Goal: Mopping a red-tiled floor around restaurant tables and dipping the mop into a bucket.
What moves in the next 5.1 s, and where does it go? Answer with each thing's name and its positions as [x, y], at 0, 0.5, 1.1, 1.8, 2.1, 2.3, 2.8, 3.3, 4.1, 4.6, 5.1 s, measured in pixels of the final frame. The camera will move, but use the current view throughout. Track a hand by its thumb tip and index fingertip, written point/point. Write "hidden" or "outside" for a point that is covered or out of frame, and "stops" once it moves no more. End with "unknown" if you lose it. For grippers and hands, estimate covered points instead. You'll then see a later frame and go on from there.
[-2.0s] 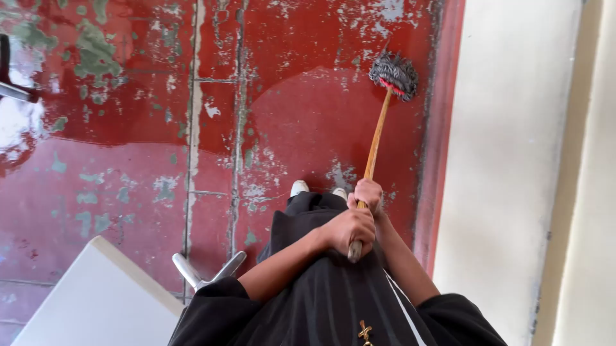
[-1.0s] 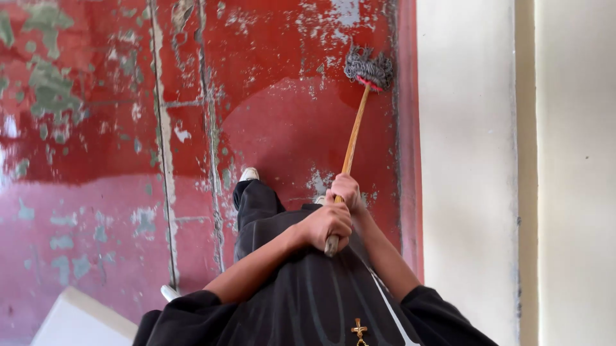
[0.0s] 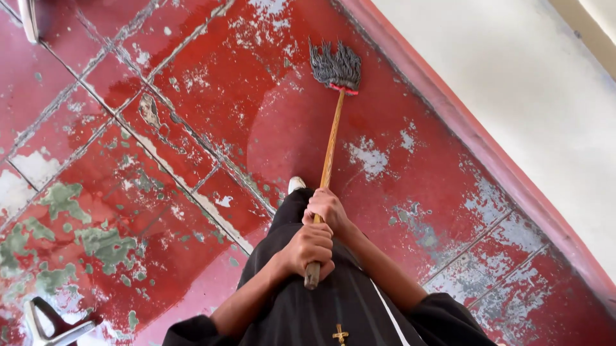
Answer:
string mop with wooden handle: [333, 138] [346, 117] [290, 210] [299, 188] [326, 154] [327, 152] [281, 245] [268, 260] [359, 201] [285, 286] [303, 267]
left hand: [330, 261]/[315, 259] [342, 192]/[337, 195] [256, 307]/[244, 310] [250, 293]/[242, 293] [298, 234]/[293, 234] [299, 232]/[293, 233] outside/[214, 345] outside [307, 286]/[294, 281] outside outside
right hand: [306, 214]/[317, 216] [321, 157]/[330, 162] [255, 247]/[263, 251] [259, 238]/[263, 241] [295, 185]/[303, 193] [295, 184]/[303, 192] [239, 268]/[244, 275] [210, 293]/[219, 307] [306, 233]/[309, 237] [223, 288]/[231, 305] [234, 282]/[242, 297]

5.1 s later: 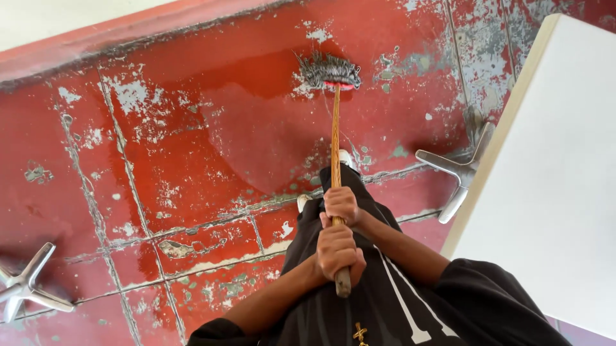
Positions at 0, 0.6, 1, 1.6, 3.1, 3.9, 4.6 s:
string mop with wooden handle: [335, 136] [344, 20] [355, 57] [322, 92] [339, 61] outside outside
left hand: [359, 251]/[341, 261] [374, 104]/[364, 109] [358, 132]/[340, 142] [305, 205]/[280, 204] [294, 177]/[268, 168] [386, 57]/[377, 54] [247, 59]/[232, 59]
right hand: [320, 212]/[339, 214] [334, 97]/[344, 97] [322, 132]/[332, 132] [283, 171]/[302, 174] [284, 129]/[296, 140] [375, 28]/[381, 33] [244, 52]/[251, 52]

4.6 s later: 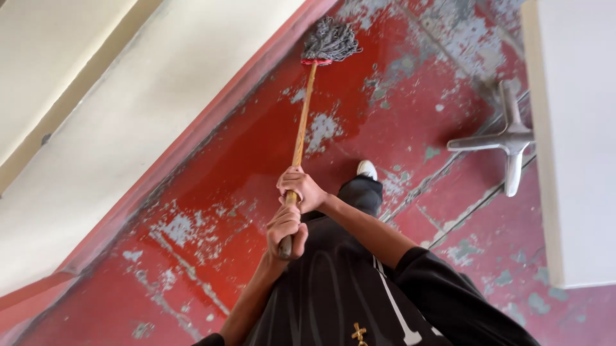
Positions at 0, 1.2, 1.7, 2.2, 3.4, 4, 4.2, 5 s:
string mop with wooden handle: [304, 117] [476, 129] [375, 106] [419, 93] [326, 149] [319, 142] [348, 121] [401, 102]
left hand: [302, 223]/[291, 233] [416, 212]/[411, 203] [270, 162]/[260, 152] [312, 150]/[303, 142] [245, 259]/[236, 254] [250, 250]/[234, 249] [293, 219]/[275, 217] [364, 213]/[355, 211]
right hand: [283, 198]/[288, 194] [427, 153]/[431, 165] [298, 131]/[308, 129] [329, 129]/[336, 130] [274, 195]/[282, 201] [270, 189]/[280, 200] [301, 166]/[313, 175] [353, 166]/[364, 166]

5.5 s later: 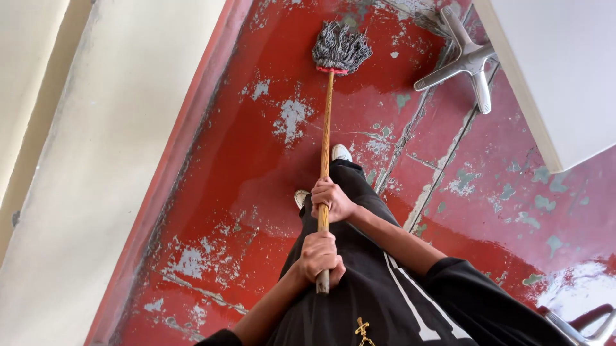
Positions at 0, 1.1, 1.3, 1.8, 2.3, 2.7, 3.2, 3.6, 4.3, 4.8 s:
string mop with wooden handle: [327, 123] [350, 16] [363, 52] [406, 172] [427, 138] [451, 132] [464, 249] [502, 341] [362, 299] [436, 312]
left hand: [339, 256]/[324, 262] [396, 126]/[391, 129] [413, 158]/[408, 160] [478, 278]/[470, 284] [517, 231]/[509, 232] [539, 202]/[537, 192] [582, 279]/[581, 290] outside [436, 289]/[442, 298] [515, 320]/[523, 330]
right hand: [314, 211]/[323, 208] [361, 105]/[368, 96] [372, 128]/[378, 122] [403, 217]/[419, 219] [446, 188]/[458, 188] [464, 170]/[472, 166] [475, 256]/[479, 250] [564, 342]/[565, 332] [400, 289]/[402, 280] [474, 316]/[472, 308]

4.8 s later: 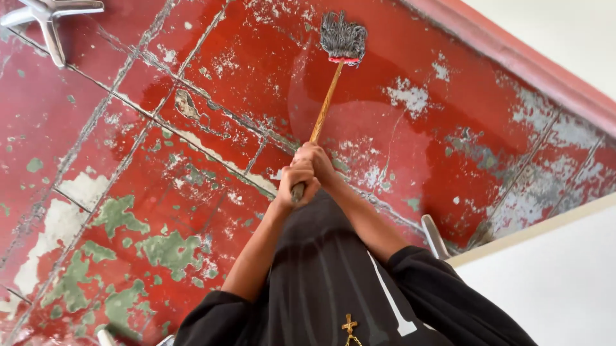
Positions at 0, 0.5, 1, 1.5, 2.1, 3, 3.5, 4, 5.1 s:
string mop with wooden handle: [325, 106] [277, 195] [282, 111] [284, 106] [263, 189] [428, 186] [377, 183] [253, 174] [367, 304]
left hand: [315, 181]/[304, 187] [270, 324]/[256, 334] [292, 216]/[284, 216] [304, 188]/[300, 196] [254, 308]/[237, 318] [381, 292]/[376, 283] [321, 287]/[314, 280] [229, 300]/[211, 299] outside
right hand: [292, 168]/[299, 167] [254, 266]/[269, 268] [272, 178]/[282, 178] [278, 161]/[280, 152] [252, 227]/[262, 229] [393, 210]/[395, 218] [349, 203]/[351, 215] [243, 202]/[250, 209] [333, 293]/[334, 299]

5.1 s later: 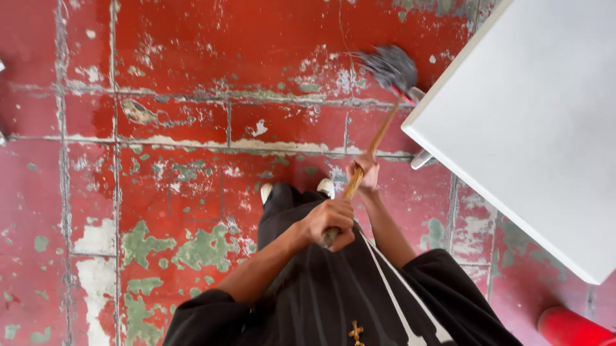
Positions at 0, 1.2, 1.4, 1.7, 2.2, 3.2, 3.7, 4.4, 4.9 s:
string mop with wooden handle: [381, 133] [210, 164] [251, 168] [332, 202] [370, 242] [337, 257] [439, 265] [390, 269] [411, 249]
left hand: [352, 235]/[335, 230] [255, 279]/[241, 283] [294, 292]/[281, 298] [352, 330]/[338, 328] outside outside outside outside [364, 331]/[360, 333]
right hand: [352, 158]/[356, 164] [227, 201]/[234, 204] [265, 206]/[268, 210] [330, 229]/[334, 233] [348, 240]/[353, 247] [335, 276]/[345, 284] [408, 272]/[409, 274] [323, 322]/[329, 321] [350, 284]/[353, 282]

